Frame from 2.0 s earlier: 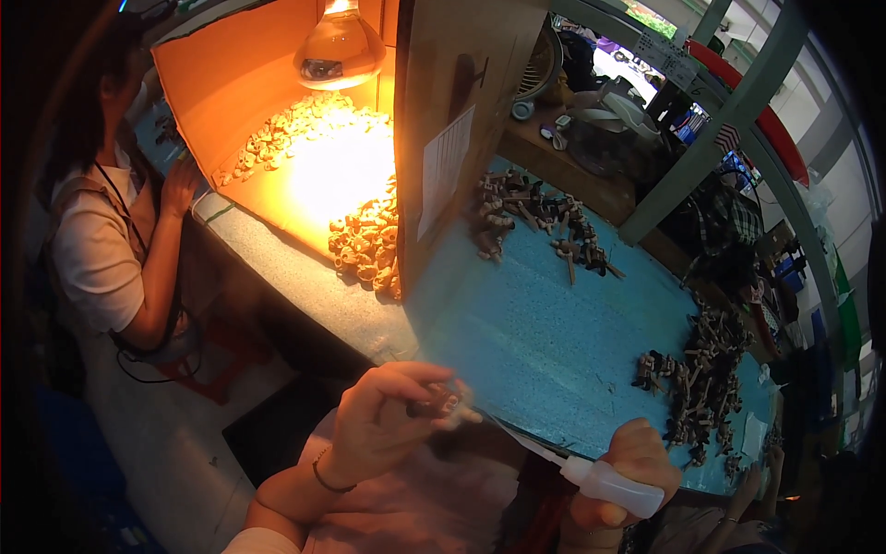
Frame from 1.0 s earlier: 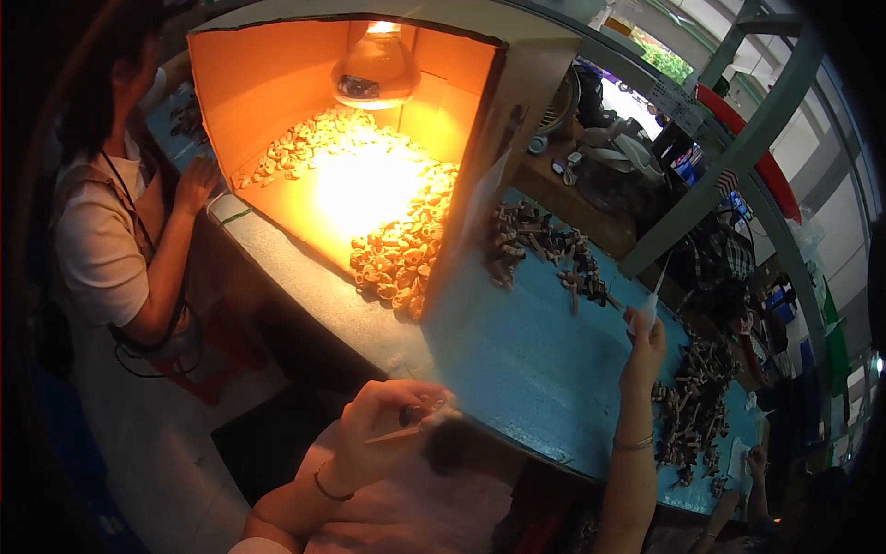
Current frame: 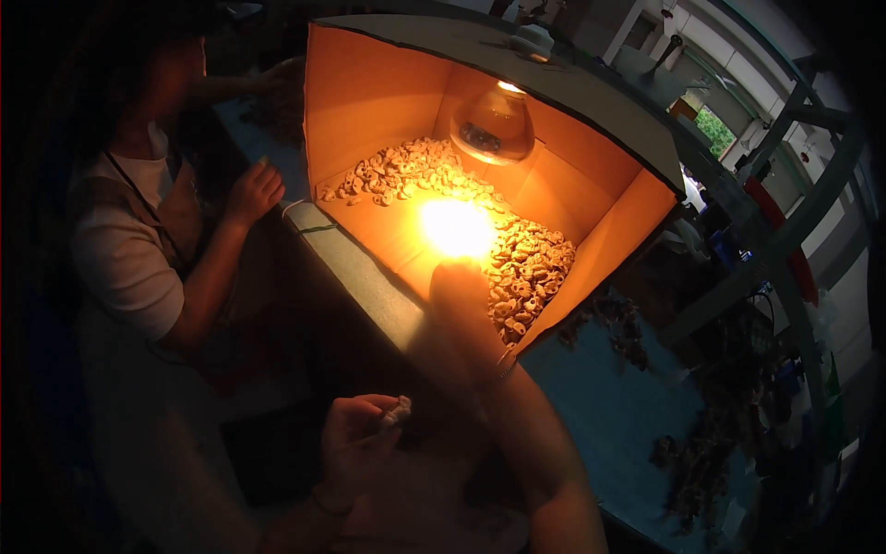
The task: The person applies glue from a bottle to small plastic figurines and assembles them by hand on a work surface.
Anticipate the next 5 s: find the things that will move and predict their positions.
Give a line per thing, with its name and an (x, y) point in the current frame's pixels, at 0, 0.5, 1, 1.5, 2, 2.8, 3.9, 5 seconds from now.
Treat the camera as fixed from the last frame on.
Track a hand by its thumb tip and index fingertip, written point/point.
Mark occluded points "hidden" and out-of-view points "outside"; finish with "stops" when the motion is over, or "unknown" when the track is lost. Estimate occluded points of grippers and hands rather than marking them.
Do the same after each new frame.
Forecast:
small dark plastic figurine with sword: (393, 414) (446, 403) (541, 459) (560, 475) (562, 476) (547, 452) (578, 454) (575, 465)
small beige plastic figurine part: hidden (497, 361) (562, 441) (574, 461) (571, 465) (553, 437) (573, 436) (581, 450)
left hand: (398, 429)/(378, 408) (446, 416)/(437, 396) (528, 474)/(535, 455) (543, 486)/(551, 468) (549, 492)/(550, 471) (534, 463)/(527, 451) (551, 444)/(559, 425) (568, 503)/(577, 440)
right hand: (443, 279)/(446, 283) (505, 372)/(508, 351) (565, 456)/(577, 443) (581, 472)/(592, 461) (580, 475)/(589, 466) (573, 453)/(577, 442) (580, 484)/(581, 431) (564, 492)/(584, 432)

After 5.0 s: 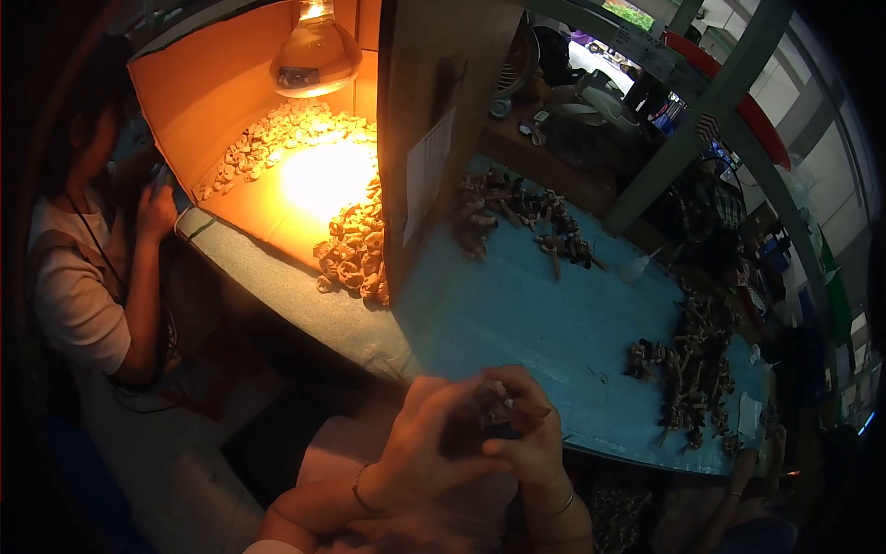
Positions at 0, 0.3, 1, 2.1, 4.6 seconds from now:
small dark plastic figurine with sword: (491, 411) (502, 426) (493, 424) (489, 423) (690, 319)
small beige plastic figurine part: (496, 391) (511, 403) (498, 404) (493, 403) hidden
left hand: (502, 458)/(480, 380) (503, 471)/(462, 389) (481, 459)/(463, 379) unknown
right hand: (478, 450)/(498, 365) (495, 464)/(509, 389) (497, 454)/(503, 398) (490, 454)/(503, 398) (679, 313)/(692, 300)

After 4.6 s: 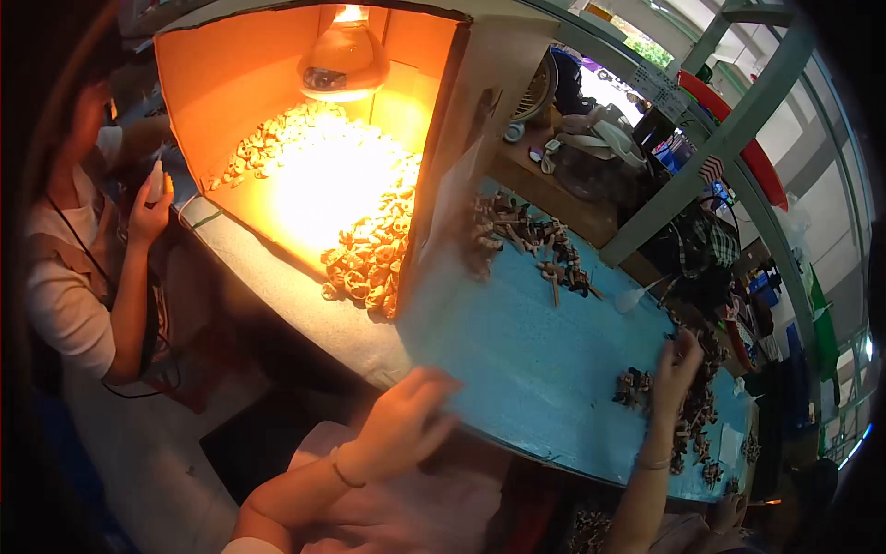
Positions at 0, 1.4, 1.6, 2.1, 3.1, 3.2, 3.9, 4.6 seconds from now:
white glue bottle with long nozzle: (629, 299) (629, 299) (635, 300) (602, 303) (597, 476) (597, 477) (592, 480) (597, 489)
small dark plastic figurine with sword: (478, 265) (463, 366) (456, 353) (433, 371) (451, 402) (451, 403) (453, 404) (444, 403)
left hand: (451, 416)/(457, 387) (469, 383)/(470, 367) (462, 372)/(461, 354) (436, 387)/(431, 361) (444, 408)/(427, 399) (444, 409)/(426, 400) (447, 413)/(431, 400) (442, 411)/(421, 398)
right hand: (669, 343)/(682, 332) (532, 360)/(542, 338) (628, 302)/(648, 300) (616, 304)/(600, 300) (577, 522)/(604, 464) (571, 522)/(602, 464) (562, 522)/(597, 465) (575, 532)/(602, 474)

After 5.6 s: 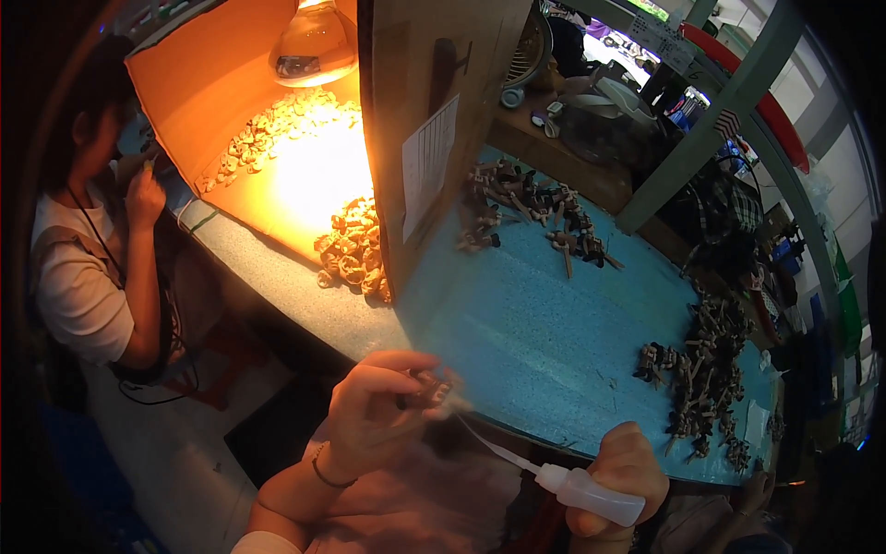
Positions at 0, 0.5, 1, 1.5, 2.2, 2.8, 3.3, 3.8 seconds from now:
white glue bottle with long nozzle: (595, 496) (610, 480) (610, 480) (596, 476) (660, 266) hidden hidden hidden
small dark plastic figurine with sword: (432, 395) (426, 398) (426, 399) (422, 398) (374, 389) (283, 377) (285, 375) (328, 353)
small beige plastic figurine part: hidden hidden hidden hidden hidden hidden (332, 271) (357, 316)
left hand: (437, 416)/(410, 384) (436, 422)/(407, 388) (430, 425)/(402, 387) (425, 421)/(401, 390) (375, 400)/(356, 375) (293, 383)/(277, 366) (292, 383)/(277, 365) (334, 371)/(327, 347)
right hand: (559, 543)/(604, 472) (590, 533)/(618, 458) (586, 531)/(616, 459) (572, 525)/(610, 455) (646, 262)/(658, 261) (342, 319)/(326, 303) (354, 304)/(352, 303) (371, 332)/(365, 318)

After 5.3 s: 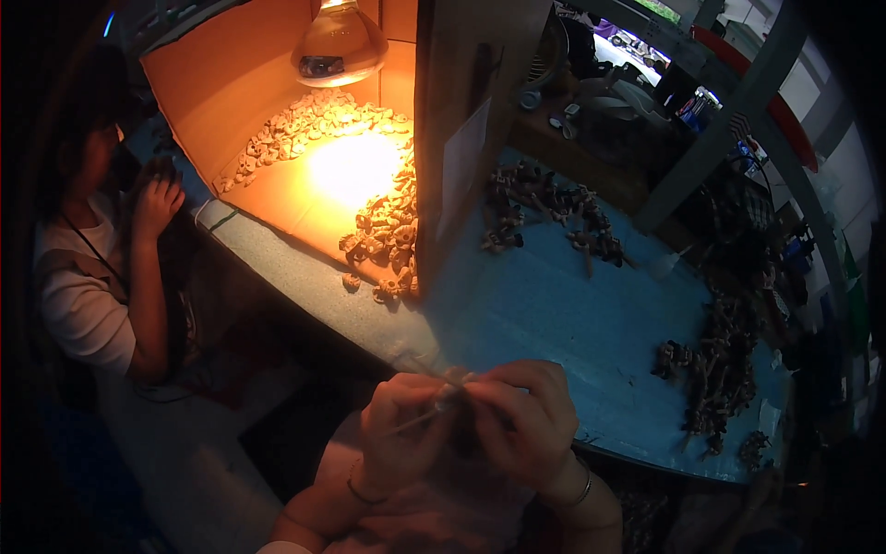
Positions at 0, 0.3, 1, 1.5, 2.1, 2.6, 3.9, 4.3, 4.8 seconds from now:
small dark plastic figurine with sword: (447, 396) (451, 392) (456, 371) (524, 408) (513, 400) (503, 408) (484, 453) (478, 461) (418, 449)
small beige plastic figurine part: (458, 377) (458, 372) (456, 354) (517, 386) (518, 377) (513, 386) (487, 428) (475, 437) (413, 421)
left hand: (453, 409)/(430, 393) (453, 401)/(435, 395) (463, 389)/(447, 373) (481, 389)/(493, 372) (517, 431)/(498, 367) (509, 445)/(498, 369) (479, 489)/(487, 430) (468, 491)/(476, 438) (391, 494)/(401, 410)
right hand: (477, 403)/(479, 386) (483, 391)/(482, 371) (467, 400)/(476, 360) (511, 453)/(523, 370) (498, 442)/(516, 363) (484, 436)/(511, 376) (488, 470)/(498, 435) (476, 475)/(495, 425) (458, 492)/(479, 445)

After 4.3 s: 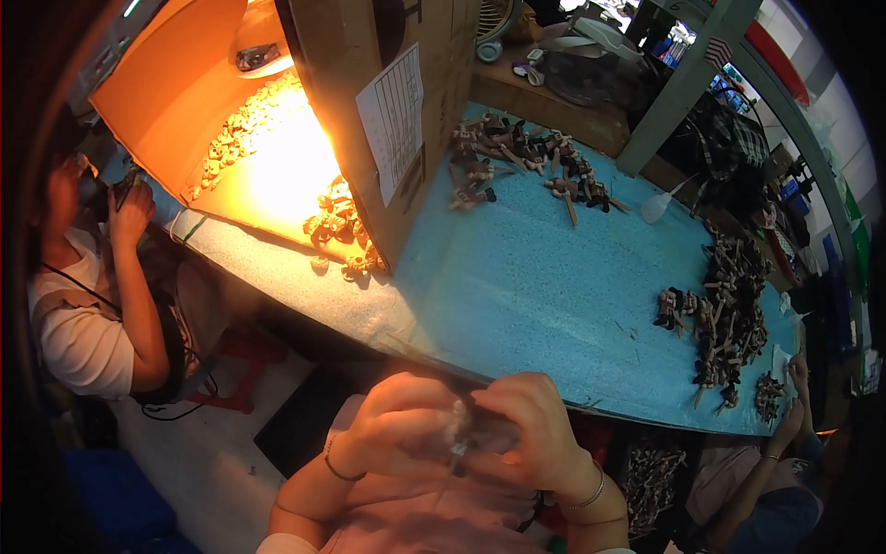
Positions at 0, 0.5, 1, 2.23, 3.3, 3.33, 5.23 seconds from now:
white glue bottle with long nozzle: (655, 208) (655, 208) (655, 208) (655, 208) (661, 209) (661, 211) (654, 486)
small dark plastic figurine with sword: (462, 440) (391, 434) (397, 455) (483, 389) hidden hidden hidden
small beige plastic figurine part: (457, 414) (383, 404) (392, 428) (483, 369) hidden hidden hidden
small dark plastic figurine with sword: (472, 197) (472, 197) (472, 197) (472, 197) (496, 203) (505, 210) (480, 374)
left hand: (458, 473)/(455, 417) (366, 485)/(369, 394) (389, 481)/(369, 417) (482, 424)/(453, 346) (492, 235)/(490, 217) (507, 252)/(505, 232) (465, 379)/(454, 373)
right hand: (465, 455)/(473, 401) (444, 476)/(455, 425) (446, 465)/(447, 427) (521, 395)/(513, 377) (655, 218)/(672, 209) (651, 218)/(667, 210) (627, 518)/(667, 460)

